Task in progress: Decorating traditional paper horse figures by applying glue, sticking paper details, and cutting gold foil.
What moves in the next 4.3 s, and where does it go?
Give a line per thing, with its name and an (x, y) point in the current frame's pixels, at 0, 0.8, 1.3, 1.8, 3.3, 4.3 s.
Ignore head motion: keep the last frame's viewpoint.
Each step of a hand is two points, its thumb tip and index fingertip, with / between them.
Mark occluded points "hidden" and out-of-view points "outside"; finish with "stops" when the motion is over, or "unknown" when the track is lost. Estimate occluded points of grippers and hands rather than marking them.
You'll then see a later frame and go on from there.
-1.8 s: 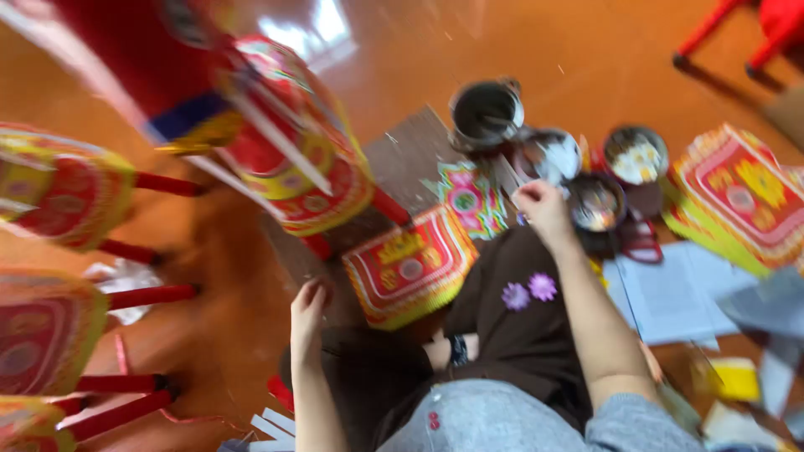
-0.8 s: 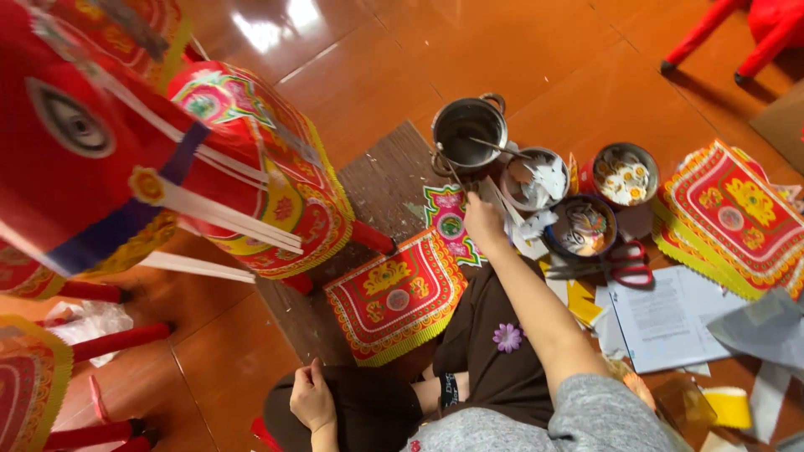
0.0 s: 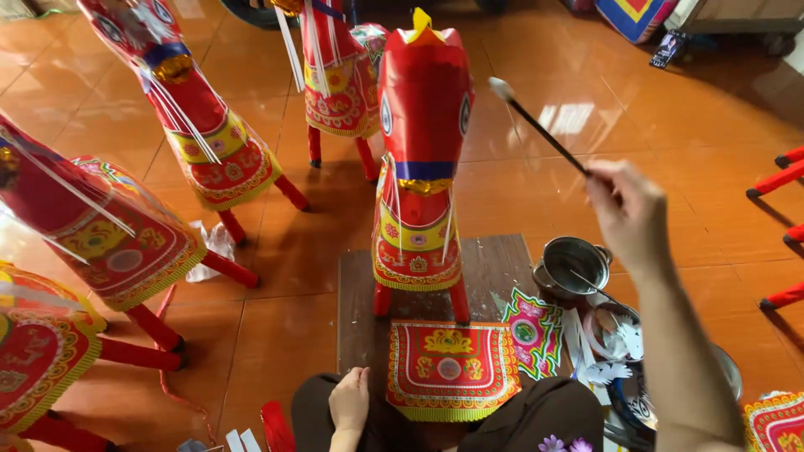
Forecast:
long thin glue brush: (553, 141) (499, 149) (510, 77) (540, 141) (521, 102) (599, 285)
left hand: (366, 370)/(364, 381) (365, 374)/(367, 365) stops
right hand: (589, 182)/(585, 173) (556, 162)/(537, 148) (587, 88)/(561, 73) (606, 149)/(595, 138) (551, 82)/(540, 95) (618, 285)/(610, 277)

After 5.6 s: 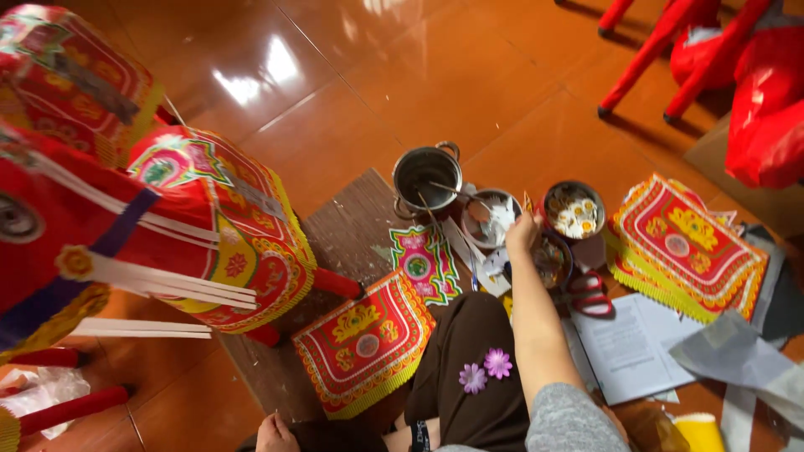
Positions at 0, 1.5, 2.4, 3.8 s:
white serrated paper cutout: hidden (186, 402) outside outside
left hand: (274, 406)/(274, 407) (179, 442)/(174, 435) outside outside
right hand: (522, 218)/(522, 221) (212, 423)/(206, 426) outside (32, 322)/outside

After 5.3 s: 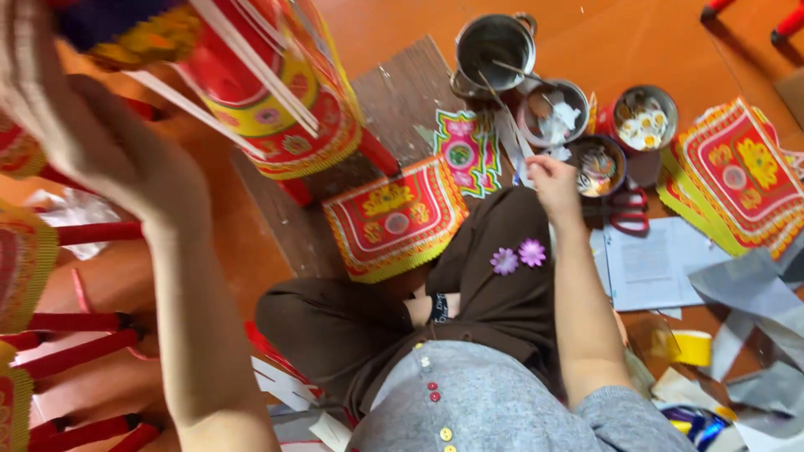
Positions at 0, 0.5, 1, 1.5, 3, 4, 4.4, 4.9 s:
red paper horse with yellow crest: (245, 69) (245, 69) (229, 43) (228, 41) (268, 161) (266, 191) (261, 195) (262, 186)
white and blue pen-like tool: hidden hidden hidden (520, 133) hidden hidden outside (108, 260)
left hand: (58, 84)/(30, 13) (111, 77)/(113, 50) (62, 7)/outside outside (255, 351)/(149, 219) (267, 366)/(164, 235) (262, 352)/(166, 228) (260, 349)/(169, 223)
right hand: (534, 168)/(524, 161) (521, 176)/(528, 175) (508, 168)/(523, 170) (526, 156)/(523, 159) unknown

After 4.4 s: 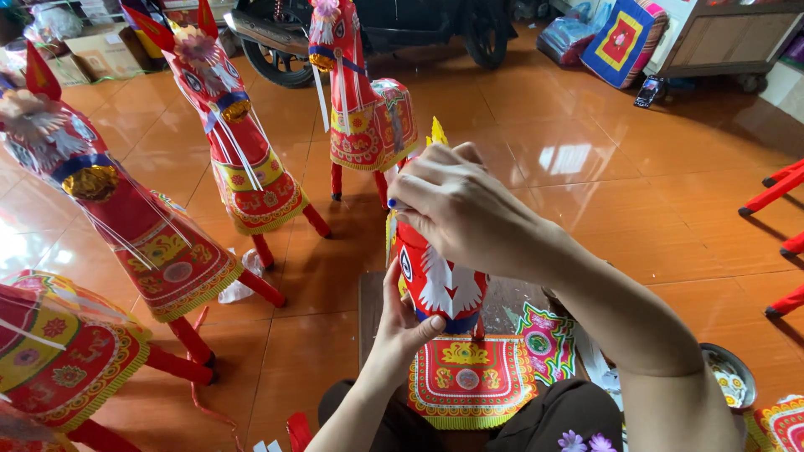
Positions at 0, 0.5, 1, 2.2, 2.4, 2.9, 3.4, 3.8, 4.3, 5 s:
long thin glue brush: (576, 303) (576, 303) (576, 303) (576, 303) (576, 303) (576, 303) (572, 294) (560, 300) (551, 111) (510, 79)
red paper horse with yellow crest: (433, 270) (442, 263) (432, 255) (455, 207) (463, 208) (484, 193) (453, 190) (440, 201) (435, 213) (435, 213)
white and blue pen-like tool: (396, 203) (485, 210) (567, 235) (568, 317) hidden hidden hidden hidden hidden hidden
left hand: (440, 320)/(403, 254) (440, 318)/(404, 253) (439, 314)/(405, 253) (430, 186)/(410, 163) (416, 175)/(411, 164) (416, 169)/(416, 161) (401, 205)/(386, 181) (341, 168)/(331, 151) (440, 44)/(439, 60) (478, 37)/(450, 88)
right hand: (395, 217)/(405, 209) (486, 204)/(455, 178) (455, 218)/(443, 183) (558, 310)/(554, 311) (561, 360)/(563, 357) (574, 374)/(571, 380) (571, 311)/(571, 311) (565, 325)/(563, 315) (585, 146)/(576, 140) (540, 86)/(534, 69)

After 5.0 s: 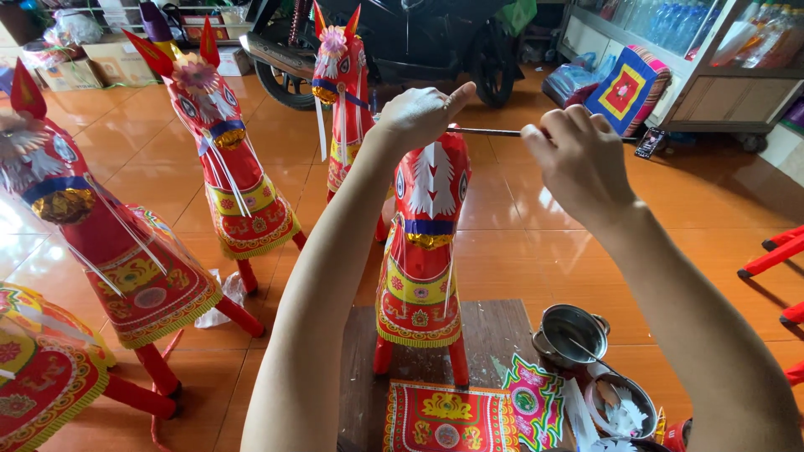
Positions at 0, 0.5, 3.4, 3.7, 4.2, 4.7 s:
long thin glue brush: (505, 132) (520, 135) hidden hidden (547, 356) (547, 356)
red paper horse with yellow crest: (423, 255) (423, 256) (409, 307) stops
left hand: (475, 87)/(445, 132) (473, 94)/(437, 140) (261, 309)/(265, 302) outside outside outside
right hand: (537, 140)/(531, 124) (552, 139)/(546, 136) outside outside outside outside

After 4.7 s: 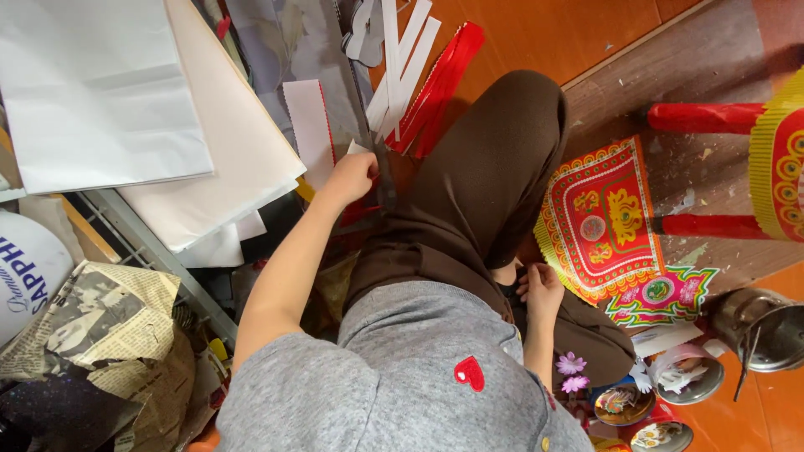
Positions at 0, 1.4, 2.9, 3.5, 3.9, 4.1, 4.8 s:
long thin glue brush: (740, 352) (740, 352) (740, 352) (740, 352) (740, 352) (740, 352) (785, 304)
red paper horse ear piece: (359, 213) (365, 196) (662, 327) (617, 296) (604, 266) (629, 250) (657, 239)
left hand: (370, 179)/(376, 174) (355, 196)/(352, 187) (595, 280)/(606, 274) (582, 257)/(610, 247) (582, 213)/(584, 212) (617, 188)/(617, 194) (611, 206)/(615, 214)
right hand: (534, 265)/(533, 264) (538, 270)/(537, 266) (591, 312)/(623, 298) (573, 260)/(580, 253) (574, 253)/(575, 246) (587, 257)/(583, 247) (788, 304)/(794, 308)

